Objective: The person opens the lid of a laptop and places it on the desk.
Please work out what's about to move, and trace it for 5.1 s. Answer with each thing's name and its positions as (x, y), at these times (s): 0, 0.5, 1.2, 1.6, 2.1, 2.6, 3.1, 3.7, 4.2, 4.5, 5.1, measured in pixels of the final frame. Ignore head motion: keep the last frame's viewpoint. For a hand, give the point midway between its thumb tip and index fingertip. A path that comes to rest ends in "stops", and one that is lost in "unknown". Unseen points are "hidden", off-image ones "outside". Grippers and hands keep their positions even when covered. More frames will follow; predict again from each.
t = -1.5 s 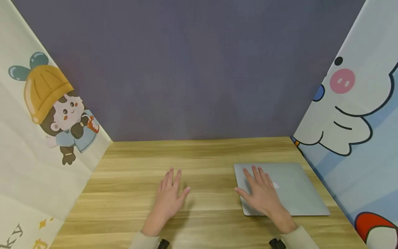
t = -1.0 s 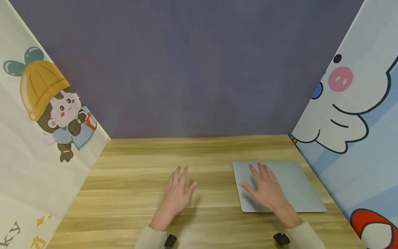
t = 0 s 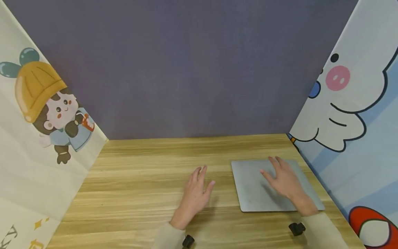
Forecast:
left hand: (211, 174) (221, 173) (229, 174) (231, 173) (235, 174) (237, 176) (241, 177) (245, 178) (245, 181) (245, 181) (239, 182)
right hand: (268, 165) (277, 163) (289, 165) (295, 168) (300, 172) (299, 175) (299, 176) (299, 176) (298, 177) (299, 178) (294, 180)

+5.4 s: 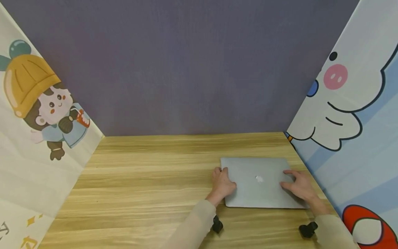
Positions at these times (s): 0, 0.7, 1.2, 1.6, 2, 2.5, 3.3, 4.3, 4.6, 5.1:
silver laptop: (261, 181) (251, 180) (244, 180) (237, 179) (232, 179) (224, 180) (214, 182) (205, 182) stops
left hand: (231, 179) (222, 177) (215, 177) (209, 177) (203, 177) (196, 178) (187, 180) (178, 181) stops
right hand: (286, 179) (276, 179) (269, 179) (263, 179) (258, 178) (251, 179) (242, 181) (233, 181) stops

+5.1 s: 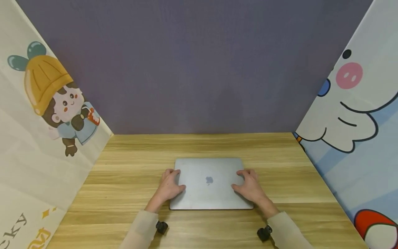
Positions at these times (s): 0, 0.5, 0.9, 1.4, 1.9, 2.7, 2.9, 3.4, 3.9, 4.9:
left hand: (183, 181) (183, 181) (188, 177) (189, 178) (188, 178) (175, 190) (175, 190) (174, 195) (174, 201) unknown
right hand: (238, 181) (238, 182) (242, 172) (242, 173) (242, 174) (233, 194) (233, 195) (229, 204) (228, 210) (229, 211)

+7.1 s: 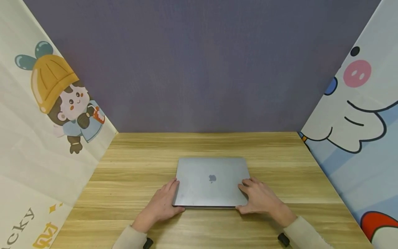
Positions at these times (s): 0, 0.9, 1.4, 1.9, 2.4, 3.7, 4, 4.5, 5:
right hand: (240, 199) (242, 197) (241, 196) (242, 194) (242, 190) (242, 172) (242, 170) (244, 169) (244, 164)

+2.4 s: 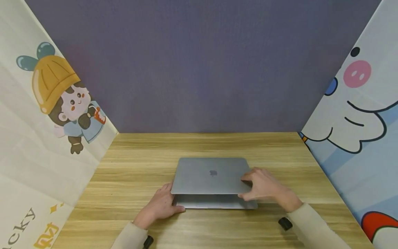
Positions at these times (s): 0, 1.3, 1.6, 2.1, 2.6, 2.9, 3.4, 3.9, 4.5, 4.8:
silver laptop: (214, 181) (214, 180) (214, 180) (214, 179) (214, 179) (214, 178) (214, 176) (213, 173) (214, 170) (214, 169)
right hand: (243, 190) (243, 173) (242, 170) (245, 169) (245, 165) (244, 160) (241, 153) (240, 147) (239, 136) (238, 132)

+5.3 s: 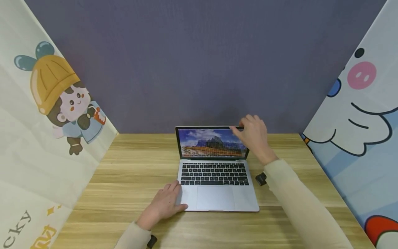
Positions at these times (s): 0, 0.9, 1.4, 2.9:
right hand: (238, 128) (235, 123) (234, 120) (233, 127)

